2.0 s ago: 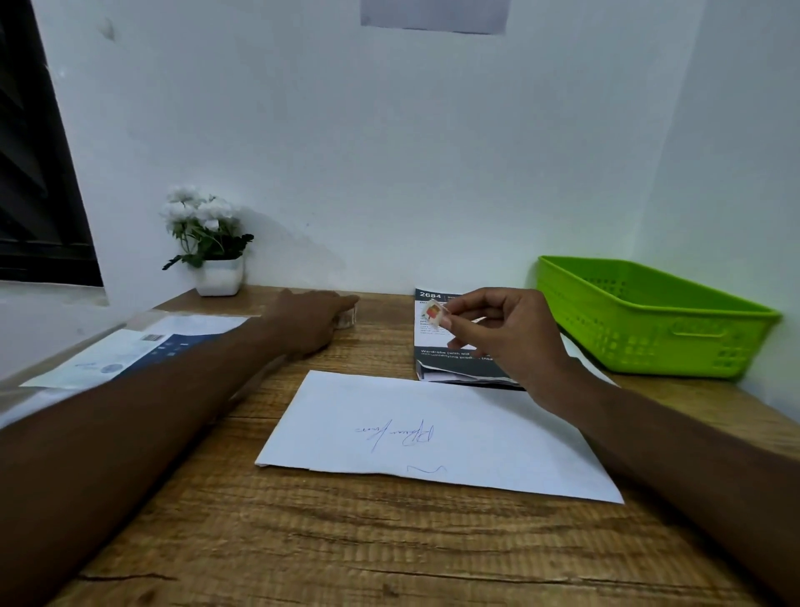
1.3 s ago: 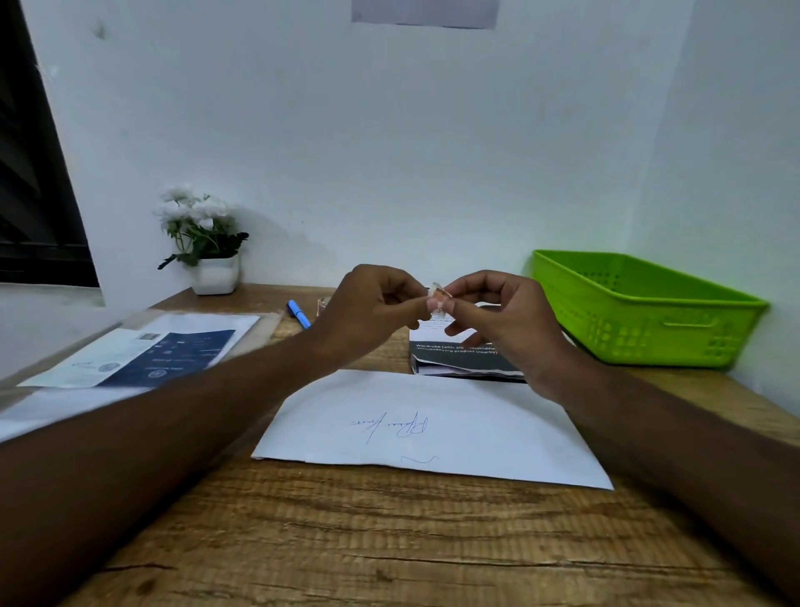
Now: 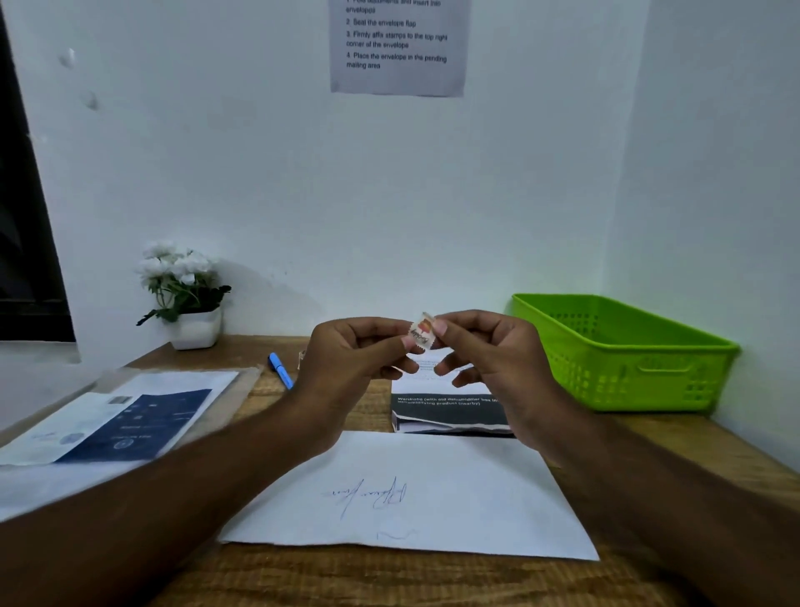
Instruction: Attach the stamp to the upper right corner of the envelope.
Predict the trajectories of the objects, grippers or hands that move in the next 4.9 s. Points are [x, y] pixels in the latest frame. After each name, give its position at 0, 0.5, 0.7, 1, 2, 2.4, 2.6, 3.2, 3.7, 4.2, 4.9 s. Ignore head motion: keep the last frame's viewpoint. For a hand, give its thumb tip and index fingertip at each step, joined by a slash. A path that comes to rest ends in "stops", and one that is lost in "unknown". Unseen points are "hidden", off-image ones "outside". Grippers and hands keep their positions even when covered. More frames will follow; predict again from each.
small orange and white stamp: [424, 330] [414, 319] [410, 319] [405, 325] [432, 351] [453, 327] [456, 328] [454, 304] [425, 346] stops
white envelope with blue handwriting: [410, 492] [410, 492] [410, 492] [410, 492] [410, 492] [413, 483] [394, 503] [326, 454] [317, 450] stops
left hand: [408, 341]/[413, 331] [389, 318]/[393, 297] [385, 315]/[389, 295] [382, 312]/[388, 292] [405, 349]/[410, 331] [513, 489]/[488, 429] [522, 483]/[494, 431] [412, 344]/[408, 346] [405, 333]/[406, 338] [424, 331]/[415, 338] [414, 332]/[410, 340]
right hand: [436, 320]/[431, 322] [426, 324]/[426, 329] [422, 325]/[422, 331] [412, 336]/[410, 343] [434, 351]/[437, 337] [457, 338]/[462, 321] [459, 334]/[465, 321] [458, 308]/[465, 287] [428, 342]/[440, 313] stops

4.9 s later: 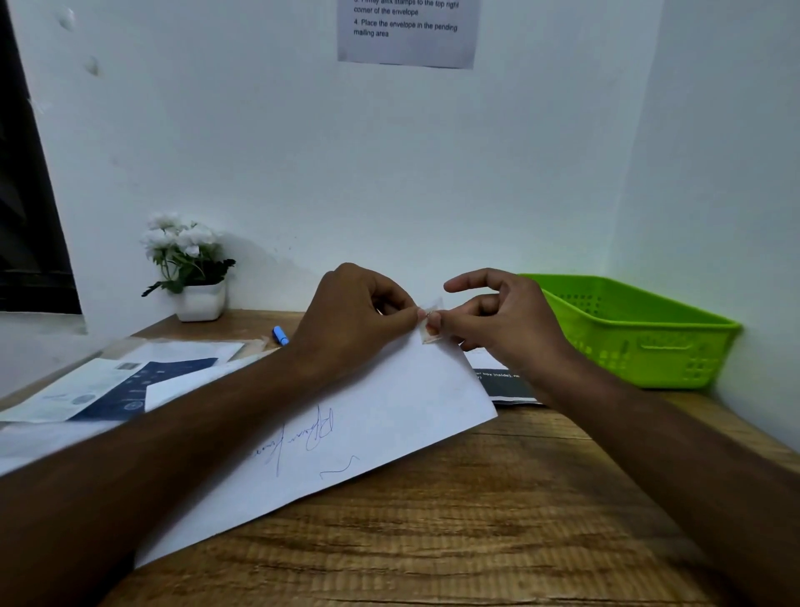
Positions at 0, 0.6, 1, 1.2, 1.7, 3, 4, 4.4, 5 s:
small orange and white stamp: [430, 325] [431, 323] [430, 324] [424, 327] [425, 327] [430, 327] [547, 288] [629, 304] hidden
white envelope with blue handwriting: [322, 419] [324, 418] [319, 418] [312, 421] [310, 420] [319, 424] [457, 246] [550, 248] [731, 310]
left hand: [419, 310]/[415, 319] [429, 310]/[420, 319] [434, 308]/[415, 315] [432, 307]/[417, 318] [417, 307]/[424, 314] [421, 316]/[422, 318] [490, 340]/[452, 266] [559, 346]/[526, 261] [682, 341]/[640, 298]
right hand: [429, 319]/[446, 290] [429, 319]/[438, 299] [424, 321]/[429, 325] [419, 338]/[426, 328] [422, 339]/[419, 327] [426, 342]/[425, 330] [529, 291]/[534, 270] [622, 309]/[629, 281] [767, 304]/[751, 305]

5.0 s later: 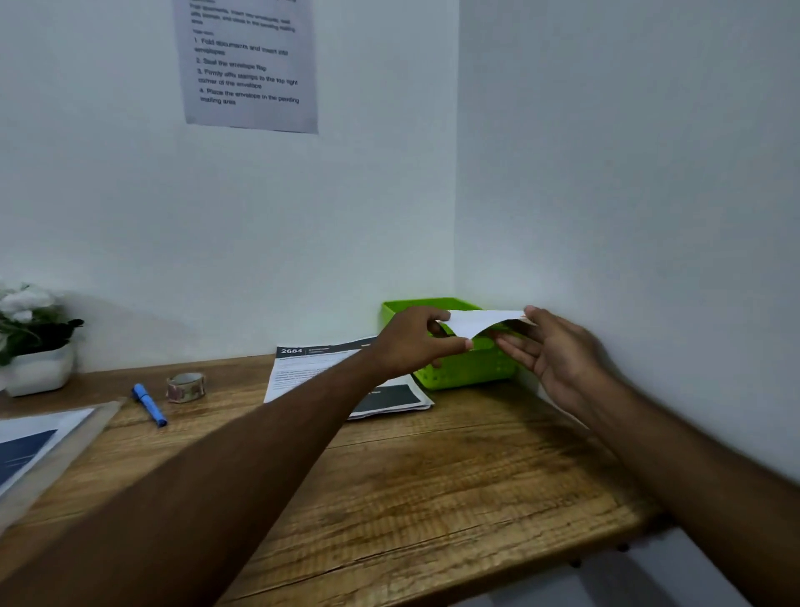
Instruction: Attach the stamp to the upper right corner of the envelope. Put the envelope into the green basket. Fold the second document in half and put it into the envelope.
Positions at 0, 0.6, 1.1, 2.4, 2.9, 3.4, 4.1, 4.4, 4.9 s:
white envelope with blue handwriting: [481, 320] [467, 330] [459, 337] stops
printed document headed 2684: [328, 373] [328, 373] [328, 373] [292, 380] [311, 377] [284, 369] [219, 489] [212, 496] [265, 468]
left hand: [471, 345]/[450, 315] [442, 338]/[439, 331] [400, 352]/[396, 334] [267, 394]/[275, 393] [274, 384]/[280, 378] [207, 377]/[211, 360] outside/[68, 591] [80, 598]/[92, 547] [200, 410]/[196, 410]
right hand: [522, 311]/[515, 312] [492, 319]/[496, 336] [461, 320]/[458, 361] [319, 400]/[331, 397] [366, 380]/[349, 370] [357, 359]/[356, 355] [355, 537]/[337, 526] [329, 527]/[323, 497] [313, 394]/[319, 397]

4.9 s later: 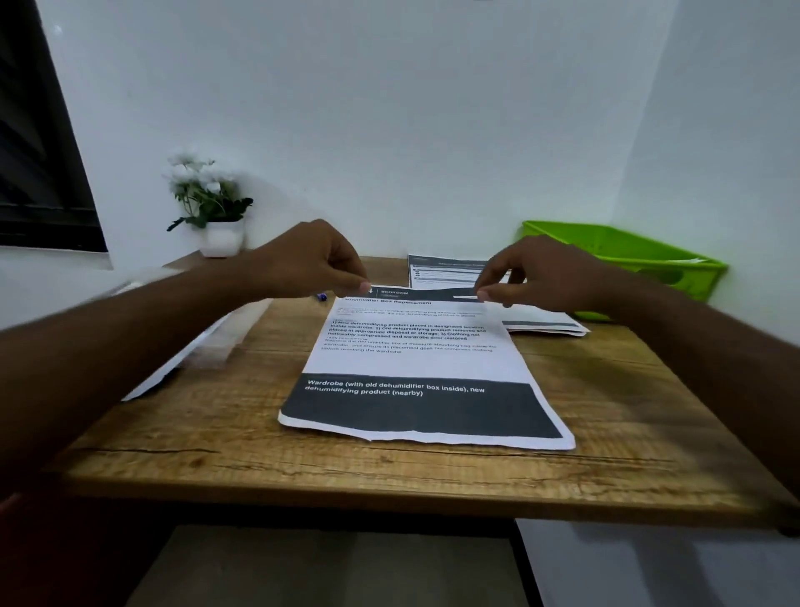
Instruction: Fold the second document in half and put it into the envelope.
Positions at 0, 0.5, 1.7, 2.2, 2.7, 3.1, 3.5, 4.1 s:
printed document headed 2684: [422, 353] [416, 363] [421, 379] [424, 382] [422, 349] [422, 372] [429, 369] [423, 336]
left hand: [370, 288]/[366, 287] [360, 297]/[350, 281] [365, 325]/[363, 308] [365, 336]/[364, 309] [363, 306]/[349, 293] [347, 329]/[362, 329] [365, 362]/[384, 327] [366, 323]/[367, 307]
right hand: [474, 293]/[478, 299] [465, 313]/[476, 266] [479, 321]/[467, 310] [474, 330]/[473, 314] [490, 318]/[487, 306] [493, 354]/[474, 339] [471, 364]/[444, 330] [465, 334]/[466, 312]

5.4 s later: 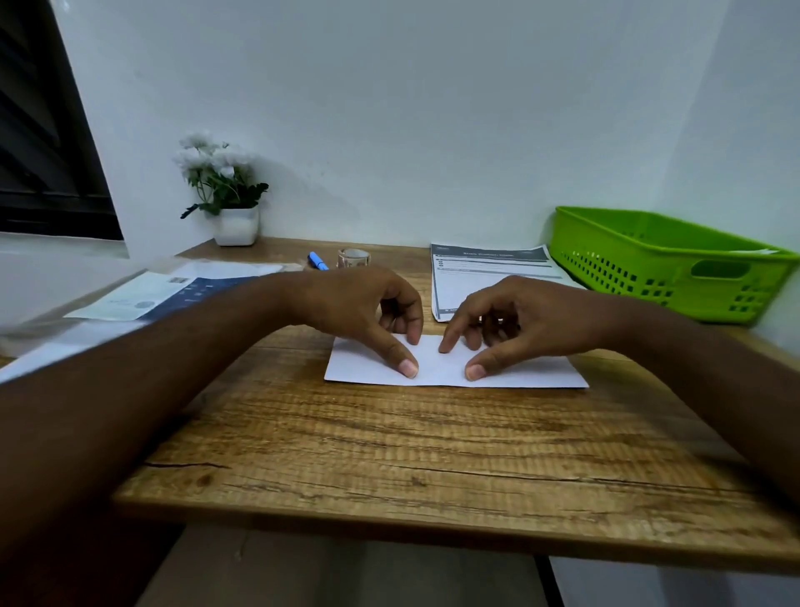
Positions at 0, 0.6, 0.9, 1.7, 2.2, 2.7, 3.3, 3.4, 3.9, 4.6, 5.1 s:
white envelope with yellow flap strip: [75, 340] [75, 340] [75, 340] [75, 340] [75, 340] [75, 340] [75, 340] [75, 340] [75, 340] [66, 326] [109, 221]
left hand: [419, 366]/[421, 344] [409, 365]/[412, 343] [412, 357]/[412, 343] [388, 322]/[370, 320] [396, 324]/[374, 320] [357, 319]/[370, 325] [175, 319]/[202, 313] [137, 319]/[160, 311] [62, 343]/[83, 339] outside/[63, 318] [43, 163]/[63, 279]
right hand: [464, 373]/[441, 351] [492, 378]/[473, 352] [487, 371]/[472, 351] [487, 320]/[489, 322] [473, 327]/[474, 328] [454, 318]/[459, 320] [290, 315]/[292, 315] [242, 322]/[242, 321] [107, 406]/[88, 375] [111, 318]/[61, 311] [193, 137]/[157, 107]

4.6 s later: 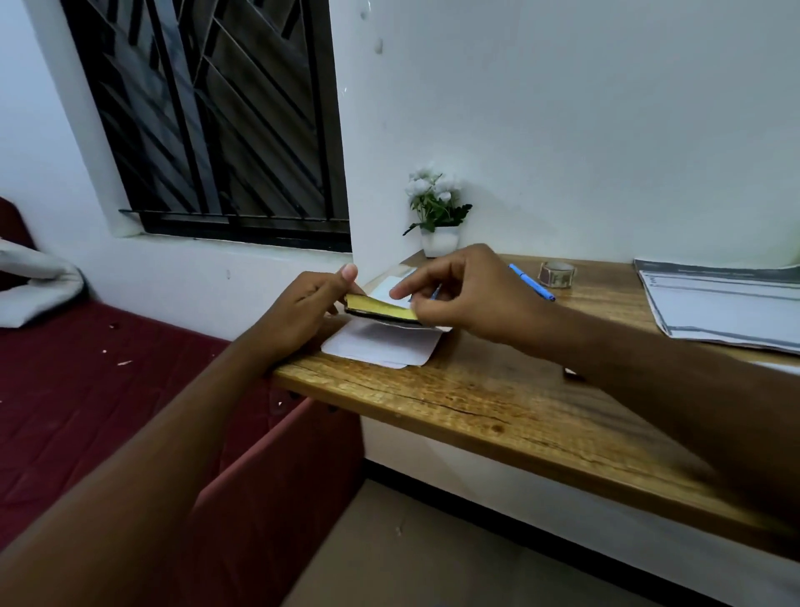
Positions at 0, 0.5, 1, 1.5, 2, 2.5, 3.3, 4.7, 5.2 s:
printed document headed 2684: [572, 372] [572, 372] [572, 372] [572, 372] [572, 372] [572, 372] [572, 372] [572, 372] [751, 353]
white envelope with yellow flap strip: [398, 307] [462, 236] [559, 208] [617, 244] [599, 278] [616, 281] [641, 275] [603, 239] [530, 234]
left hand: [357, 266]/[373, 303] [412, 201]/[396, 276] [583, 125]/[507, 165] [682, 193]/[604, 203] [662, 231]/[592, 248] [680, 230]/[602, 247] [682, 329]/[712, 217] [647, 284]/[651, 201] [578, 272]/[563, 201]
right hand: [419, 304]/[395, 297] [523, 177]/[499, 159] [732, 165]/[685, 171] [762, 241]/[723, 234] [732, 284]/[707, 265] [727, 284]/[715, 272] [727, 283]/[726, 266] [790, 221]/[747, 272] [752, 375]/[726, 347]

